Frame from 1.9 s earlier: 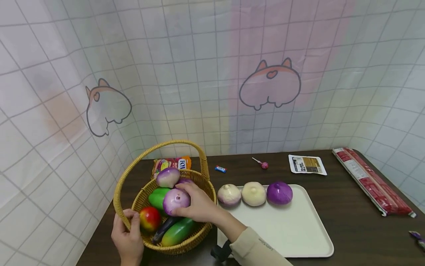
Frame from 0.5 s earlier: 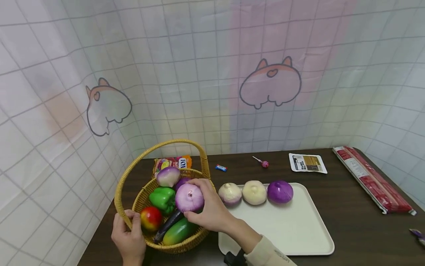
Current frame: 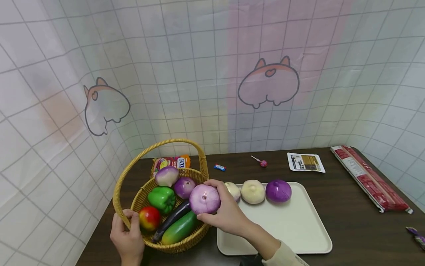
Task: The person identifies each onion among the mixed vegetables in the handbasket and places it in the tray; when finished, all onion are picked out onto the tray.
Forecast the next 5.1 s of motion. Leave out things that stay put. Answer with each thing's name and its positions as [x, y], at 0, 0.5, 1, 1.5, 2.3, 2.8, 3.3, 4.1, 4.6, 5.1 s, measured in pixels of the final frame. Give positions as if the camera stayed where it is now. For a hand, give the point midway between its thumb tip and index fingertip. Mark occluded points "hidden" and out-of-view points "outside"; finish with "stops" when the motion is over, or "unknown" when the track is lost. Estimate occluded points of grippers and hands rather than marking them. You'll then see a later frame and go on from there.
light purple onion: [205, 200] [216, 207] [228, 219] [232, 219] [232, 222] [228, 223] [223, 222] stops
right hand: [201, 196] [212, 203] [224, 214] [231, 213] [229, 217] [229, 218] [232, 210] [193, 195] [183, 187] [171, 174]

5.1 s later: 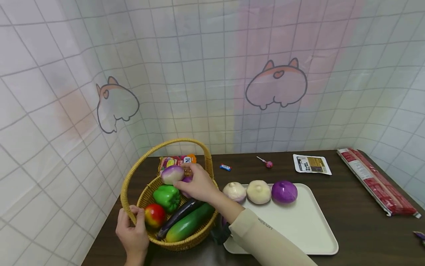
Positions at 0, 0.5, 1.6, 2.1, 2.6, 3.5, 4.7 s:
white and purple onion: [173, 175] [172, 175] [172, 174] [171, 174] [173, 175] [181, 187] [242, 204]
right hand: [179, 172] [174, 164] [171, 168] [171, 172] [173, 172] [178, 184] [238, 200]

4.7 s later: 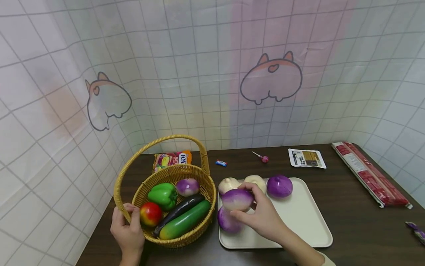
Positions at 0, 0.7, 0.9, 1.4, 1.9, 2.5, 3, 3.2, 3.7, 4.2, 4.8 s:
white and purple onion: [237, 200] [261, 207] [263, 208] [267, 215] stops
right hand: [234, 197] [257, 199] [260, 200] [264, 205] [262, 205] [261, 206] [265, 196] [256, 193] [206, 195] [190, 185] [186, 176]

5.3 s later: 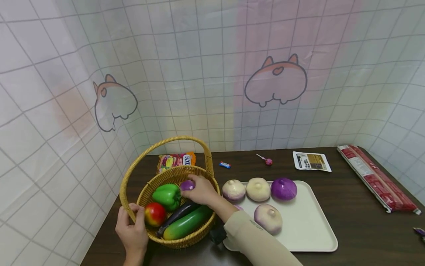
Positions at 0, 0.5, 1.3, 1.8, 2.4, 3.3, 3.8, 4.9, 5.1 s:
cream-topped purple onion: [189, 188] [188, 189] [193, 185] [198, 195] [229, 195] [284, 197] [303, 201] [310, 212] [308, 214]
right hand: [186, 182] [185, 184] [189, 182] [192, 190] [225, 191] [279, 191] [298, 193] [306, 205] [303, 207]

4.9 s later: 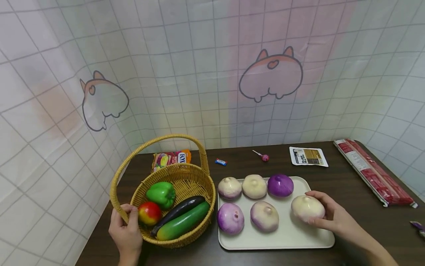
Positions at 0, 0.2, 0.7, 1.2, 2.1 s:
cream-topped purple onion: [307, 209] [305, 210] [300, 217] [299, 216] [298, 213]
right hand: [303, 202] [300, 204] [295, 210] [294, 210] [295, 206]

